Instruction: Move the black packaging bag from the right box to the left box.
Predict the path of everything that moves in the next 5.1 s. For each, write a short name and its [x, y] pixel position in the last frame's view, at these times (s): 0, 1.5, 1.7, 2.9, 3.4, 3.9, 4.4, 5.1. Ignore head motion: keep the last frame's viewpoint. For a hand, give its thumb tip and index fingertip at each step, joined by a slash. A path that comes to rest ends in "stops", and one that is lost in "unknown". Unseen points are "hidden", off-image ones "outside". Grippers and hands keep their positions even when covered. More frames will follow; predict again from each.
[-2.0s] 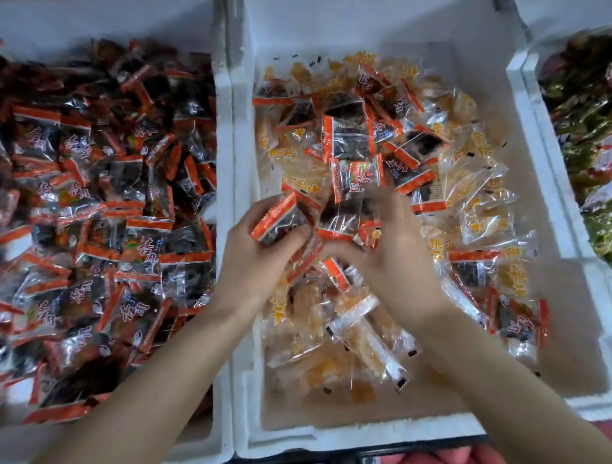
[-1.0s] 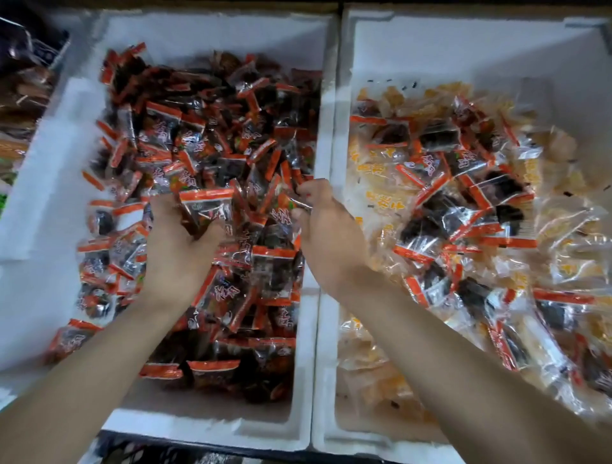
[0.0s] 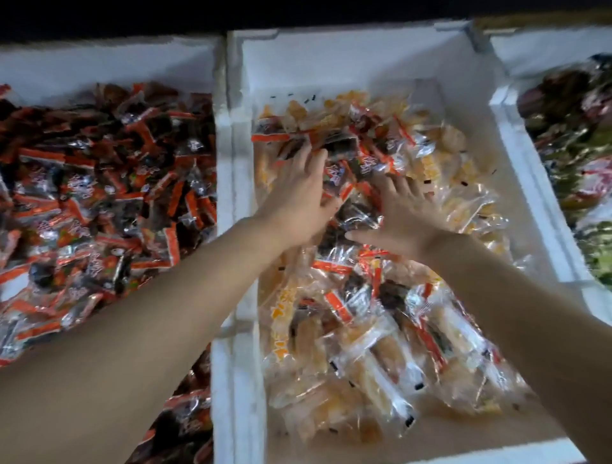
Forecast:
black snack packet with orange edges: [332, 176] [338, 276] [337, 289] [81, 267] hidden hidden hidden hidden
black snack packet with orange edges: hidden [394, 305] [399, 321] [172, 259] hidden hidden hidden hidden
bunch of black snack packets with orange edges: hidden hidden hidden hidden hidden [340, 214] [362, 242] [331, 257]
black snack packet with orange edges: hidden hidden hidden hidden hidden hidden [399, 243] [387, 250]
left hand: [341, 194]/[326, 148] [343, 283]/[351, 246] [346, 300]/[348, 248] [89, 268]/[72, 257] [73, 308]/[85, 262] [311, 231]/[317, 202] [365, 244]/[347, 209] [360, 259]/[340, 237]
right hand: [349, 231]/[373, 170] [375, 306]/[360, 250] [380, 327]/[359, 272] [150, 255]/[174, 235] [137, 275]/[126, 257] [346, 245]/[359, 196] [380, 289]/[378, 248] [358, 257]/[352, 243]

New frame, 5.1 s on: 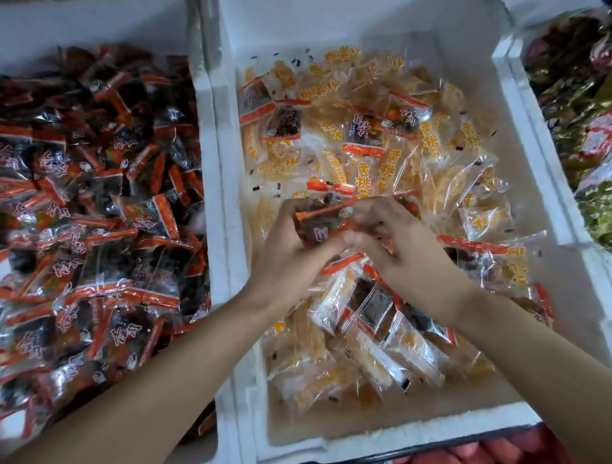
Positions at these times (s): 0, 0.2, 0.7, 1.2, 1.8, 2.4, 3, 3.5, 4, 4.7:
bunch of black snack packets with orange edges: [324, 228] [310, 227] [305, 234] [98, 251] hidden hidden hidden hidden hidden hidden
black snack packet with orange edges: [382, 218] [396, 218] [396, 229] [165, 197] hidden hidden hidden hidden hidden hidden
bunch of black snack packets with orange edges: [285, 121] [285, 121] [285, 121] [285, 121] [285, 121] [283, 116] [303, 176] [303, 194] [307, 222] [302, 233]
bunch of black snack packets with orange edges: [383, 123] [383, 123] [383, 123] [383, 123] [383, 123] [378, 131] [362, 196] [369, 182] [372, 213] [351, 189]
left hand: [354, 229]/[332, 207] [330, 227]/[309, 201] [327, 236]/[302, 206] [117, 247]/[79, 220] [155, 248]/[154, 212] [311, 143]/[294, 84] [323, 195]/[326, 154] [334, 177]/[317, 149] [326, 223]/[318, 198] [318, 254]/[304, 209]
right hand: [352, 227]/[346, 212] [404, 215]/[397, 177] [379, 232]/[396, 205] [173, 195]/[170, 159] [265, 216]/[247, 195] [345, 156]/[351, 114] [358, 213]/[343, 177] [370, 182]/[362, 166] [397, 254]/[373, 242] [342, 210]/[376, 175]

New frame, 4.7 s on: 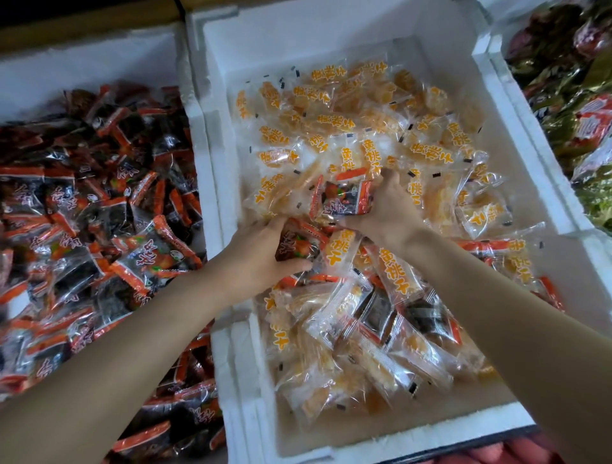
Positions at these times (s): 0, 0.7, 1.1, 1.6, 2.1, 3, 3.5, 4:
bunch of black snack packets with orange edges: [299, 244] [284, 236] [117, 227] hidden hidden hidden hidden hidden
bunch of black snack packets with orange edges: [344, 196] [354, 184] [194, 227] hidden hidden hidden hidden hidden
black snack packet with orange edges: [327, 247] [327, 247] [327, 247] [327, 247] [327, 247] [288, 221] [325, 256] [304, 252]
black snack packet with orange edges: hidden hidden hidden hidden hidden [382, 222] [354, 257] [322, 273]
left hand: [315, 263]/[299, 220] [294, 242]/[284, 218] [109, 244]/[85, 210] [121, 267]/[113, 222] [316, 264]/[318, 234] [304, 227]/[289, 214] [370, 256]/[349, 239] [343, 273]/[315, 237]
right hand: [336, 218]/[367, 181] [340, 193]/[365, 164] [178, 253]/[201, 212] [186, 251]/[165, 227] [394, 281]/[373, 255] [367, 230]/[393, 204] [341, 297]/[363, 250] [373, 334]/[367, 274]

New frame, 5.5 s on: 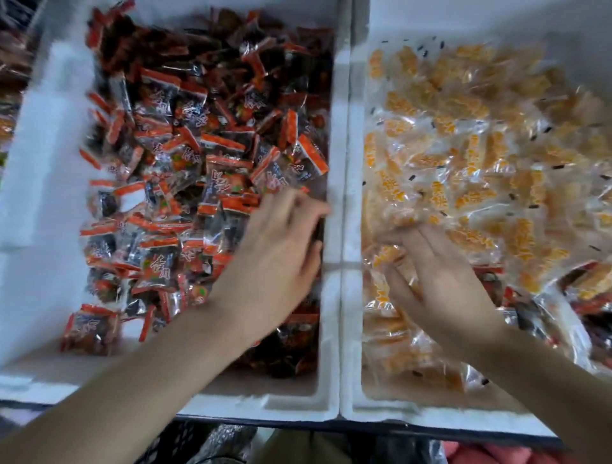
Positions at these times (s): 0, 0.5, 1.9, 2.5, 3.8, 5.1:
black snack packet with orange edges: hidden hidden [381, 210] [366, 233] [186, 211] hidden
black snack packet with orange edges: hidden hidden [391, 278] [400, 266] [253, 203] hidden
left hand: [313, 245]/[324, 209] [408, 307]/[443, 265] [397, 208]/[385, 184] [383, 230]/[368, 207] [193, 193]/[173, 164] [468, 352]/[498, 325]
right hand: [385, 260]/[377, 235] [481, 305]/[487, 260] [395, 277]/[378, 249] [412, 266]/[401, 240] [242, 165]/[245, 165] [525, 387]/[519, 321]

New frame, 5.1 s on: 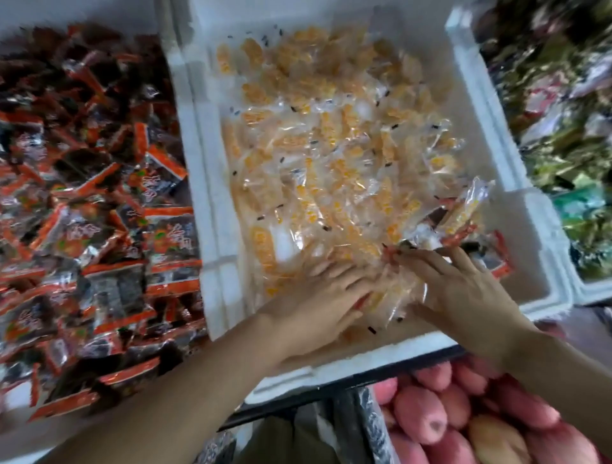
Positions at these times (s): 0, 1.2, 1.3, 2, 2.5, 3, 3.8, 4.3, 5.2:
black snack packet with orange edges: hidden [341, 288] [341, 287] [305, 238] [281, 250] [300, 241] [79, 244] hidden hidden
black snack packet with orange edges: hidden [411, 261] [415, 262] [369, 295] [353, 291] [334, 241] hidden hidden hidden
left hand: [355, 306]/[375, 275] [352, 295]/[346, 249] [354, 298]/[352, 249] [323, 246]/[314, 228] [297, 256]/[291, 238] [319, 230]/[321, 227] [85, 251]/[47, 221] [134, 272]/[103, 243] [425, 250]/[431, 218]
right hand: [411, 320]/[393, 265] [404, 279]/[404, 243] [405, 275]/[408, 240] [371, 278]/[352, 270] [353, 300]/[336, 281] [334, 240]/[345, 235] [192, 244]/[197, 208] [214, 267]/[209, 250] [458, 235]/[460, 218]

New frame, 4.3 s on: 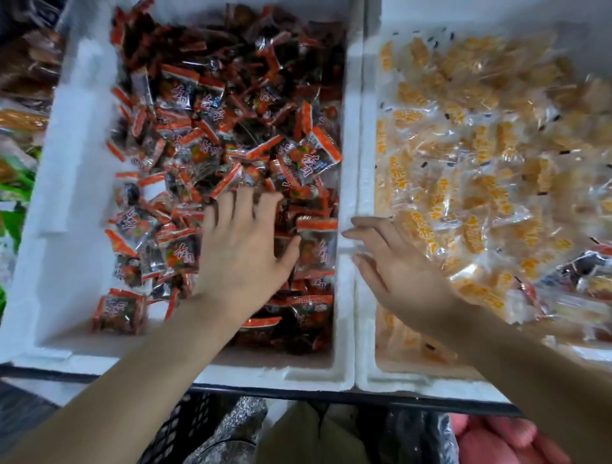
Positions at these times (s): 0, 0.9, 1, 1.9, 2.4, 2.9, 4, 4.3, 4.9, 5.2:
black snack packet with orange edges: hidden hidden hidden [558, 290] [566, 250] [579, 288] outside [609, 265] [569, 251] [537, 249]
black snack packet with orange edges: outside outside outside [593, 262] outside [586, 303] outside outside [602, 273] [564, 264]
left hand: [290, 238]/[268, 205] [568, 296]/[582, 263] [568, 296]/[568, 264] [574, 304]/[559, 265] [584, 250]/[567, 238] outside/[602, 282] outside outside [610, 276]/[581, 246] [571, 278]/[550, 251]
right hand: [357, 252]/[347, 235] [611, 291]/outside outside [601, 281]/outside outside outside outside outside outside [588, 290]/[595, 289]

